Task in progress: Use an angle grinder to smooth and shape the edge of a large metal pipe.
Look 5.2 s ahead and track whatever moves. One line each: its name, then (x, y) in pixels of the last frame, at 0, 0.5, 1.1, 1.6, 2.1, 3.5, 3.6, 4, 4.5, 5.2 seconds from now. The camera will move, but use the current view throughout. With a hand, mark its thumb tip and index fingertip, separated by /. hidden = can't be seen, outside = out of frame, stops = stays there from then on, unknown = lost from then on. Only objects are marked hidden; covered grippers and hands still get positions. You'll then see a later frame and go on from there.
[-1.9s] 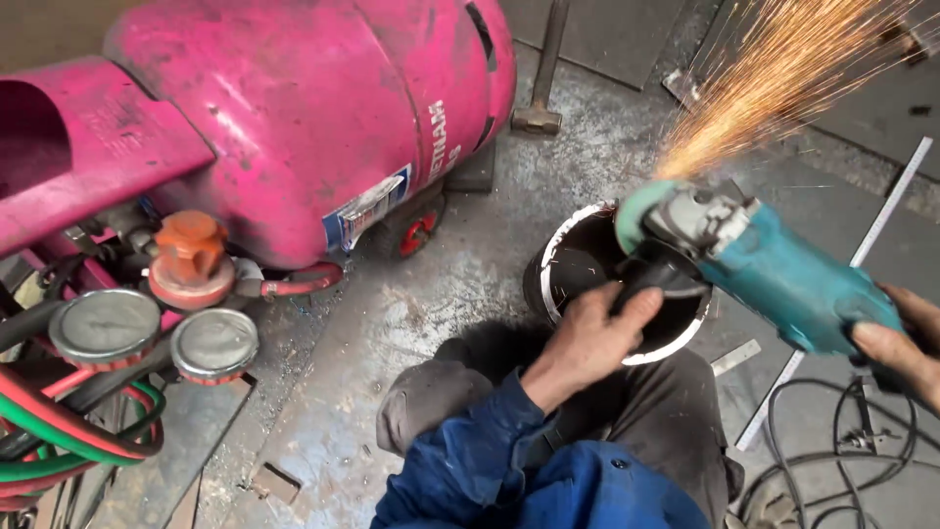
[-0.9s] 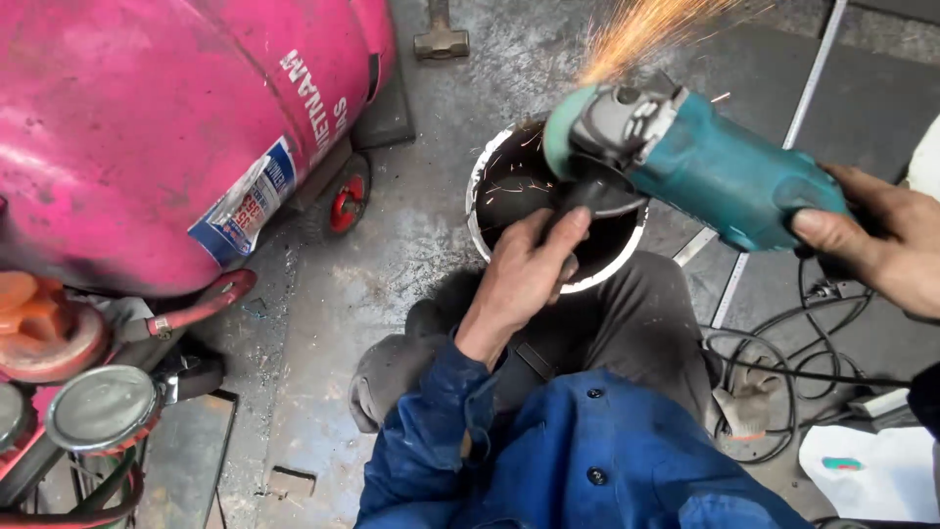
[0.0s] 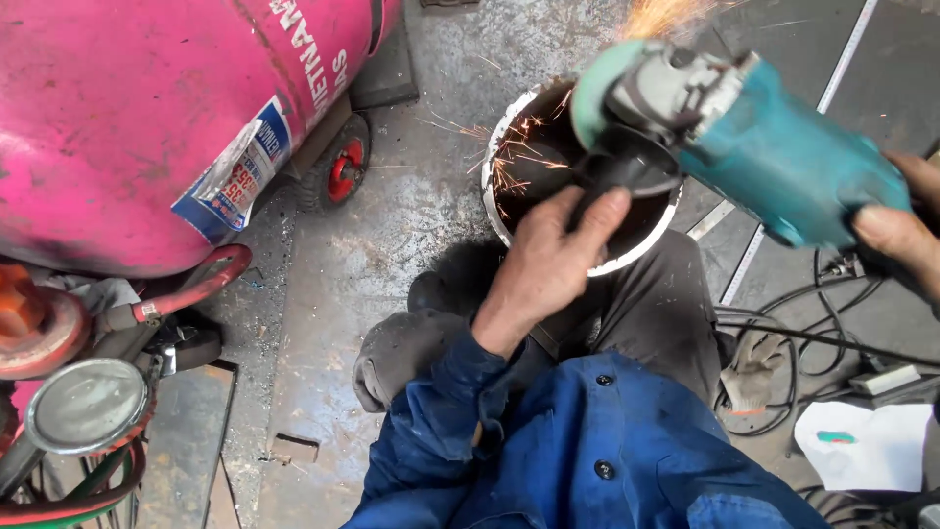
teal angle grinder: (752, 143) (804, 201) (785, 186) (810, 194) (784, 180) (809, 205) (807, 213) (808, 224) (780, 201) (779, 189)
left hand: (620, 196)/(614, 225) (660, 230)/(646, 232) (656, 225)/(646, 243) (658, 218)/(643, 242) (646, 214)/(633, 230) (654, 226)/(640, 240) (662, 229)/(646, 243) (665, 238)/(643, 265) (656, 233)/(643, 261) (647, 221)/(635, 254)
right hand: (867, 232)/(855, 190) (882, 283)/(887, 247) (863, 278)/(865, 259) (900, 281)/(890, 271) (882, 262)/(882, 241) (875, 279)/(872, 259) (884, 295)/(881, 279) (886, 314)/(877, 288) (883, 299)/(889, 261) (868, 286)/(877, 236)

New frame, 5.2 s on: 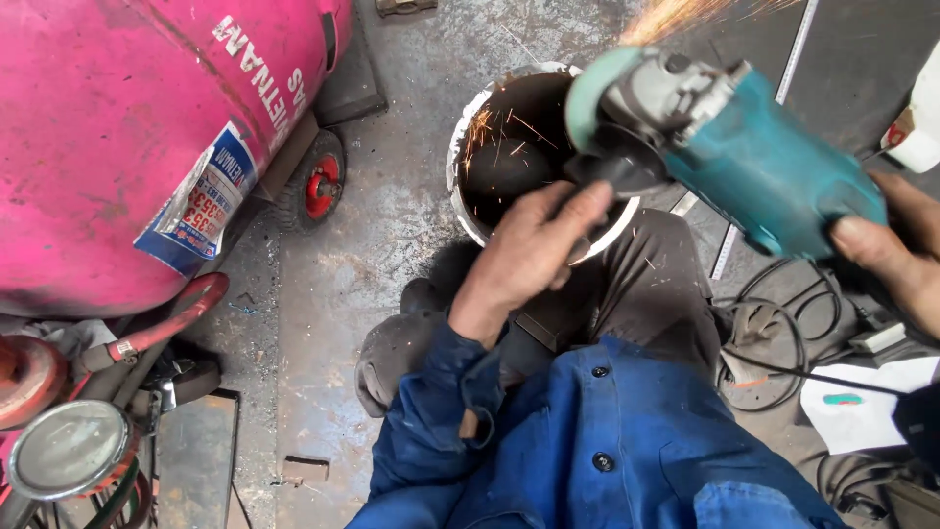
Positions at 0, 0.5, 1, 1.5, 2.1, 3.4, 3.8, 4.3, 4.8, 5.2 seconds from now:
teal angle grinder: (737, 147) (709, 127) (755, 161) (775, 181) (777, 220) (730, 158) (708, 132) (694, 121) (723, 123) (693, 118)
left hand: (609, 196)/(605, 231) (585, 181)/(589, 209) (630, 203)/(624, 235) (644, 206)/(634, 237) (650, 228)/(629, 263) (623, 207)/(603, 240) (572, 193)/(573, 223) (575, 187)/(579, 217) (582, 181)/(588, 213) (566, 177)/(573, 211)
right hand: (840, 230)/(842, 180) (822, 203)/(827, 170) (859, 251)/(860, 216) (870, 279)/(869, 250) (861, 315)/(868, 276) (843, 232)/(835, 189) (808, 175)/(800, 162) (826, 176)/(815, 171) (837, 174)/(825, 174) (821, 165)/(807, 157)

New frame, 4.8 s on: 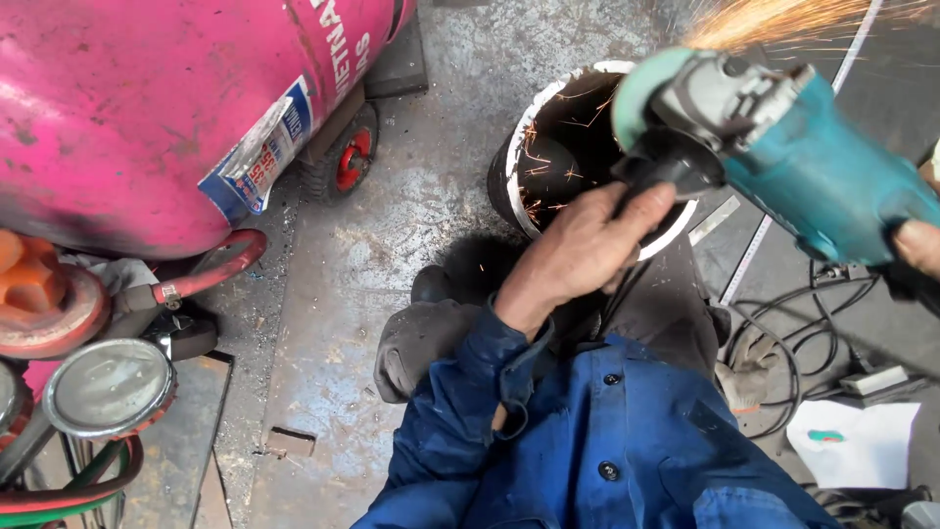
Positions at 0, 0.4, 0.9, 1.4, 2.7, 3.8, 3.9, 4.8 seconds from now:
teal angle grinder: (793, 154) (766, 142) (747, 137) (752, 146) (820, 179) (816, 177) (811, 156) (856, 302)
left hand: (655, 181)/(645, 218) (639, 174)/(630, 214) (614, 173)/(609, 213) (627, 178)/(621, 219) (700, 207)/(693, 240) (687, 195)/(677, 230) (682, 184)/(670, 219) (748, 285)/(707, 312)
right hand: (891, 228)/(874, 227) (882, 215)/(864, 206) (857, 198)/(845, 176) (858, 218)/(849, 181) (933, 272)/(918, 269) (927, 259)/(914, 240) (928, 241)/(918, 219) (912, 405)/(901, 378)

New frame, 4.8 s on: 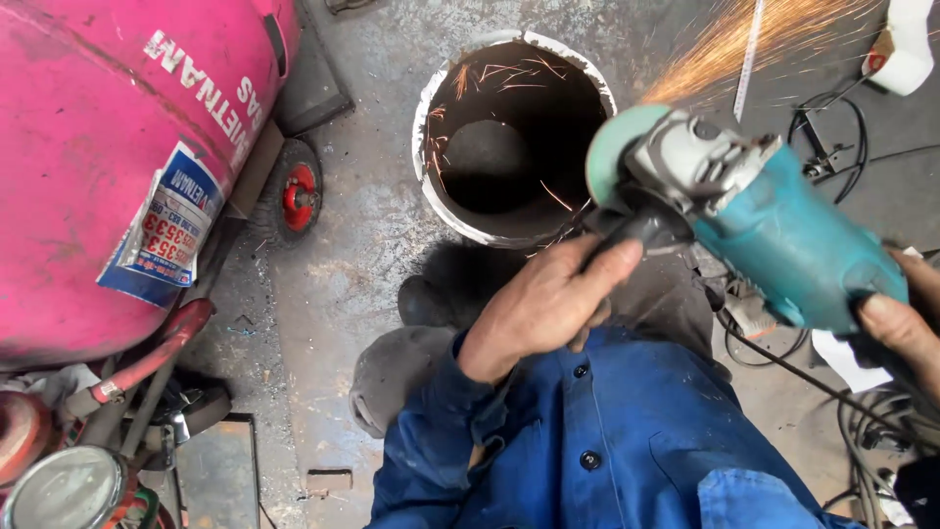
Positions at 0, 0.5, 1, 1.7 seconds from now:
teal angle grinder: (764, 220) (766, 216) (851, 250) (760, 137)
left hand: (631, 242)/(619, 275) (631, 238)/(618, 275) (728, 256)/(693, 261) (727, 378)/(691, 328)
right hand: (862, 300)/(852, 275) (853, 285)/(849, 257) (846, 359)/(847, 352) (695, 186)/(698, 185)

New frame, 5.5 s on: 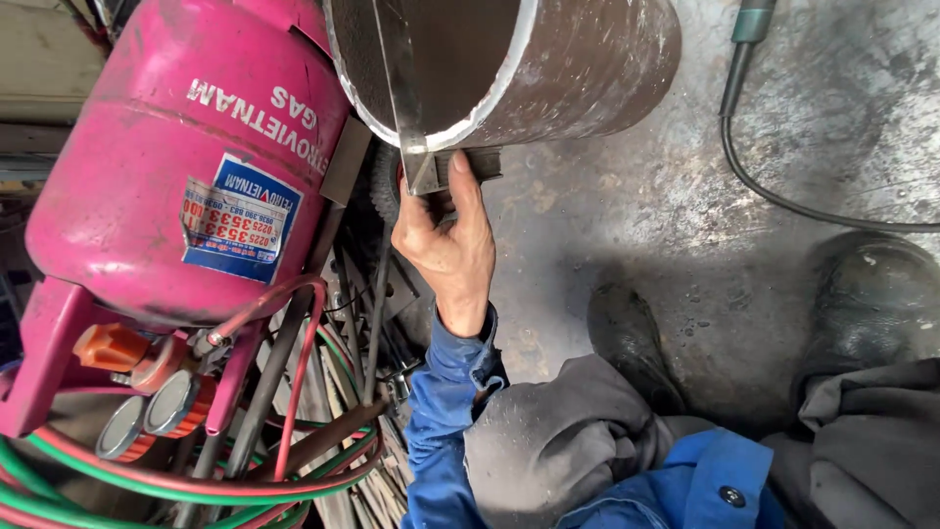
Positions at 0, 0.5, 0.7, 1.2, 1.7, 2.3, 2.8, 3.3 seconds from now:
steel try square: (410, 125) (420, 118) (424, 114) (423, 111) (435, 165) (401, 197) stops
left hand: (459, 159)/(437, 143) (476, 164)/(454, 147) (480, 162)/(457, 145) (486, 161)/(468, 154) (488, 209)/(473, 207) (457, 265)/(437, 260) (441, 263)/(431, 256) (450, 245)/(444, 239)

